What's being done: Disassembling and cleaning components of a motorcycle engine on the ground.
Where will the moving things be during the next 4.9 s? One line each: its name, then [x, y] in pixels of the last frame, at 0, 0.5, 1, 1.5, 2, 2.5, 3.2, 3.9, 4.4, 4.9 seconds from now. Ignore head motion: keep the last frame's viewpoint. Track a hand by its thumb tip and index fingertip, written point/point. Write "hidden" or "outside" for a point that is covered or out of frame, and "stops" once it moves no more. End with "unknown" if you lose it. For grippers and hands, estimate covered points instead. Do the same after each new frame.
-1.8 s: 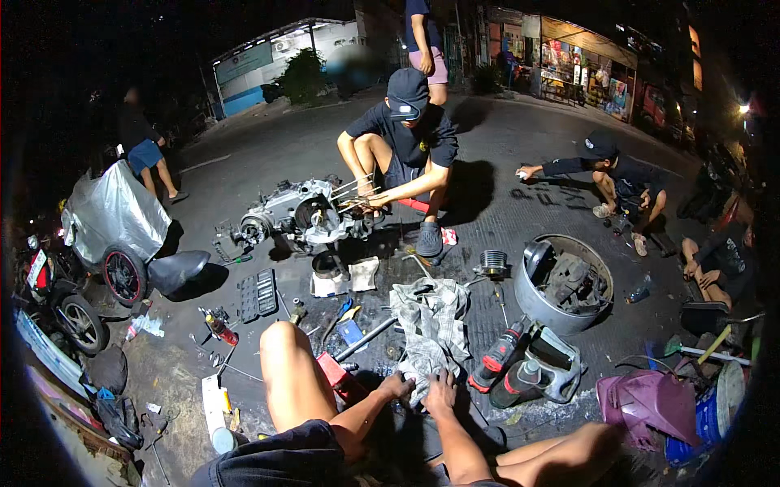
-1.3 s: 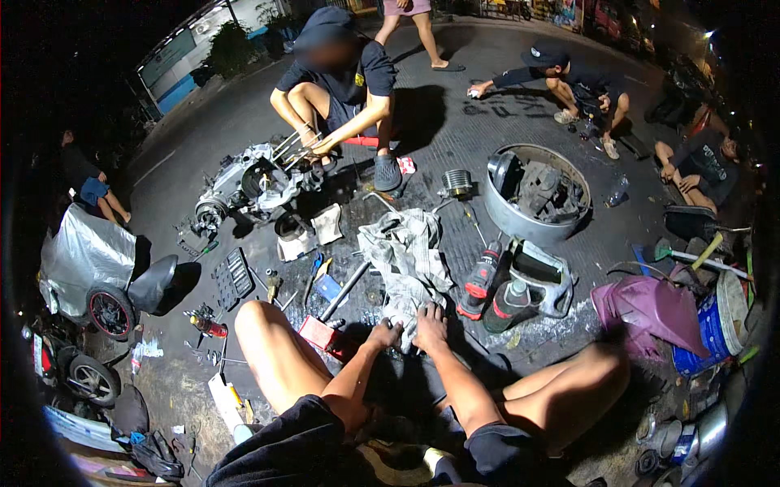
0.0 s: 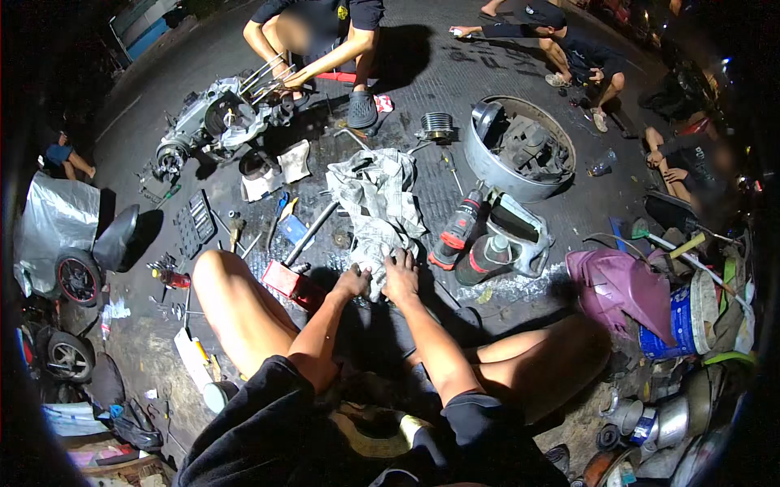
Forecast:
left hand: [371, 269]/[355, 267] [372, 269]/[358, 268] [373, 269]/[360, 268] [372, 269]/[358, 266] [373, 269]/[359, 267] [373, 269]/[358, 267] [372, 249]/[367, 244] [358, 239]/[355, 238] [371, 257]/[369, 253] [370, 260]/[363, 257]
right hand: [388, 287]/[389, 258] [390, 287]/[392, 257] [390, 287]/[393, 258] [390, 288]/[393, 257] [391, 287]/[394, 258] [390, 289]/[392, 257] [391, 285]/[393, 260] [432, 234]/[431, 240] [395, 278]/[399, 269] [393, 275]/[395, 268]

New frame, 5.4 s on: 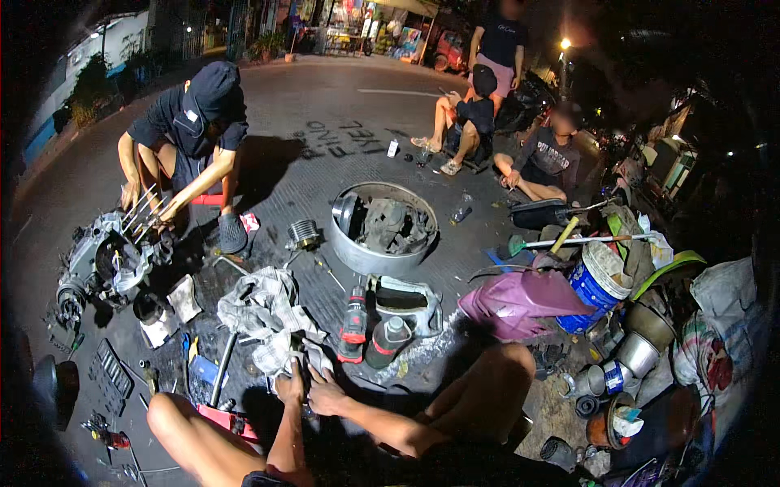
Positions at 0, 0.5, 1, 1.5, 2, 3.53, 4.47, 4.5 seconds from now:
left hand: [295, 360]/[289, 371] [289, 361]/[284, 361] [297, 367]/[281, 376] [297, 367]/[279, 375] [297, 369]/[277, 377] [265, 367]/[263, 373] [310, 377]/[279, 368] [308, 376]/[281, 366]
right hand: [312, 401]/[315, 391] [304, 389]/[301, 372] [306, 396]/[307, 394] [311, 399]/[307, 378] [312, 398]/[306, 374] [299, 404]/[298, 375] [320, 353]/[331, 358] [319, 355]/[330, 360]

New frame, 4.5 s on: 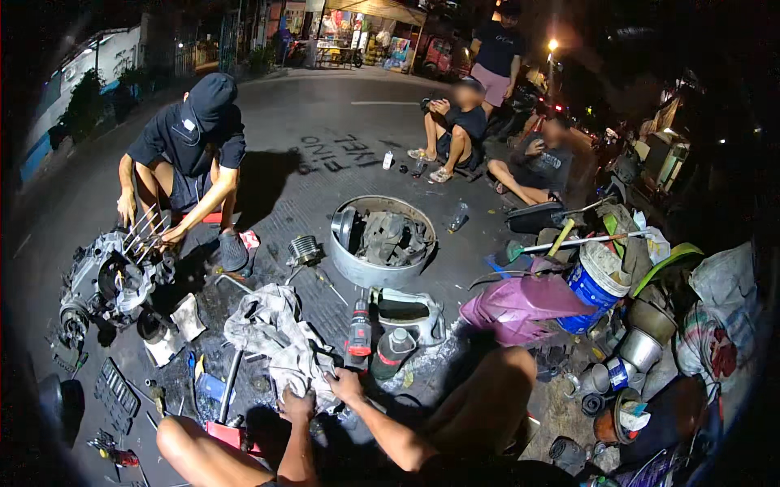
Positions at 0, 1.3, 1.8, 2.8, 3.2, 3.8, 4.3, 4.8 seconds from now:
left hand: [318, 391]/[291, 383] [293, 404]/[281, 396] [309, 390]/[283, 384] [301, 391]/[282, 384] [307, 379]/[293, 387] [307, 387]/[297, 384] [302, 396]/[293, 391] [312, 388]/[298, 386]
right hand: [328, 371]/[339, 375] [307, 399]/[312, 379] [319, 394]/[329, 371] [311, 374]/[322, 371] [327, 399]/[331, 383] [322, 383]/[333, 377] [312, 389]/[329, 380] [332, 406]/[334, 388]

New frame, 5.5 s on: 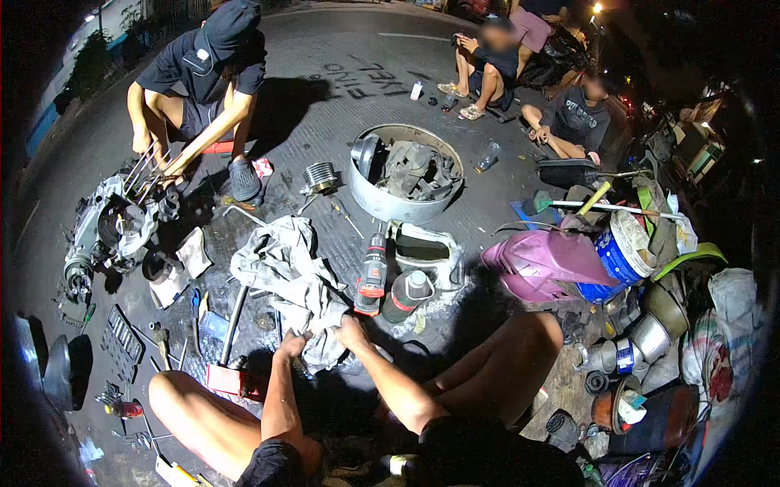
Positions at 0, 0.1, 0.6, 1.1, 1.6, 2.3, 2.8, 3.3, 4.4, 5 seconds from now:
dirty white rag: [291, 282] [307, 284] [309, 276] [302, 283] [308, 277] [310, 278] [307, 277] [304, 277] [313, 275] [317, 275]
left hand: [331, 332]/[319, 326] [325, 338]/[314, 334] [329, 337]/[313, 328] [328, 334]/[312, 324] [329, 342]/[307, 323] [329, 331]/[313, 319] [327, 332]/[313, 320] [338, 331]/[327, 316] stops
right hand: [344, 327]/[358, 321] [336, 331]/[351, 325] [338, 333]/[348, 322] [335, 340]/[347, 326] [332, 336]/[346, 328] [337, 345]/[347, 327] [332, 332]/[346, 326] [343, 333]/[355, 328] [337, 344]/[352, 333] [339, 343]/[355, 328]

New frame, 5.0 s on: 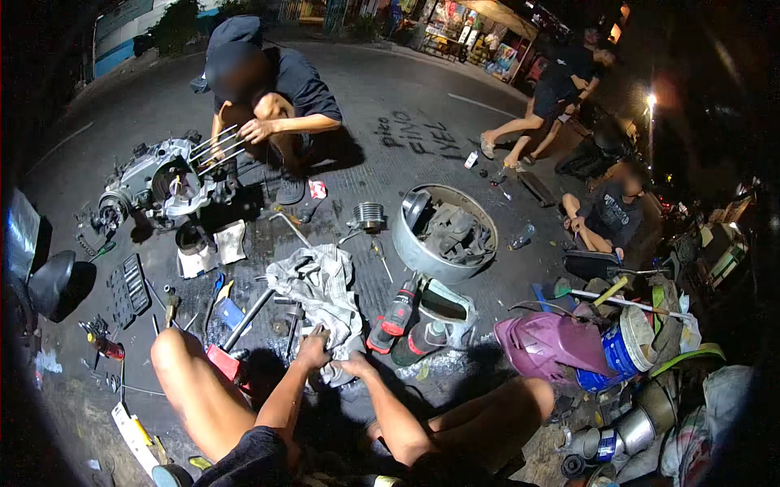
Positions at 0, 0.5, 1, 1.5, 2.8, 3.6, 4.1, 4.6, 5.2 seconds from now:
dirty white rag: [322, 298] [314, 296] [316, 299] [316, 307] [307, 319] [321, 301] stops
silver engine cylinder head: hidden hidden hidden hidden [326, 373] [327, 357] stops
left hand: [324, 355]/[322, 334] [316, 344]/[310, 335] [312, 344]/[302, 340] [310, 350]/[303, 348] [309, 348]/[306, 345] [290, 338]/[299, 348] [324, 373]/[306, 343] [310, 363]/[303, 350] [334, 371]/[308, 333]
right hand: [327, 366]/[345, 357] [324, 355]/[340, 350] [322, 358]/[336, 351] [325, 366]/[336, 352] [332, 328]/[347, 320] [363, 302]/[350, 297] [357, 286]/[340, 279] [357, 290]/[340, 284] [360, 293]/[344, 287]

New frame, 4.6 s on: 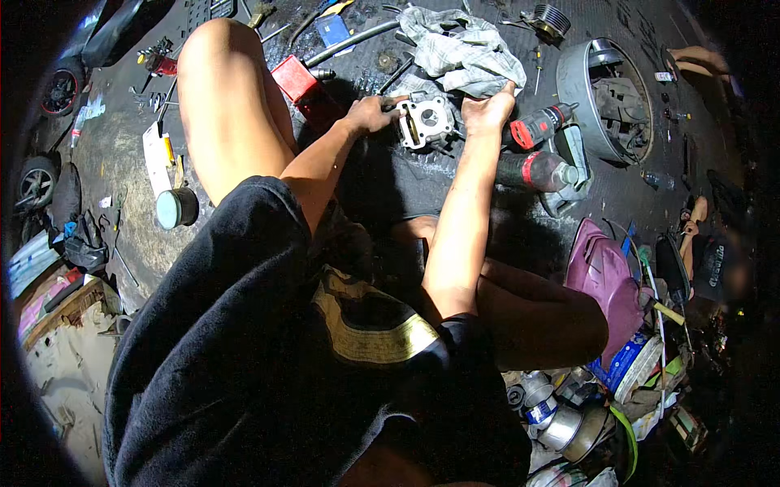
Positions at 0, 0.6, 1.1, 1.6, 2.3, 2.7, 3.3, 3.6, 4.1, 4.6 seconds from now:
dirty white rag: [463, 54] [457, 56] [456, 67] [455, 55] [445, 54] stops
silver engine cylinder head: [425, 122] [428, 119] [429, 131] [430, 123] [417, 128] [415, 127] [429, 128] [439, 130] [436, 131] [470, 132]
wire brush: hidden hidden hidden hidden [451, 169] [451, 169] [473, 192] [486, 176] [558, 107] [498, 144]
left hand: [403, 115]/[404, 100] [424, 139]/[422, 85] [441, 125]/[407, 85] [422, 141]/[421, 92] [433, 115]/[395, 81] [433, 112]/[406, 104] [436, 107]/[414, 104] [442, 107]/[416, 97] [445, 111]/[419, 99] [485, 112]/[460, 102]
right hand: [512, 76]/[497, 57] [514, 82]/[498, 64] [507, 89]/[491, 74] [498, 66]/[482, 59] [533, 152]/[525, 115] [595, 224]/[601, 220] [568, 209]/[564, 206] [554, 175]/[541, 179] [571, 117]/[564, 110] [505, 152]/[493, 151]

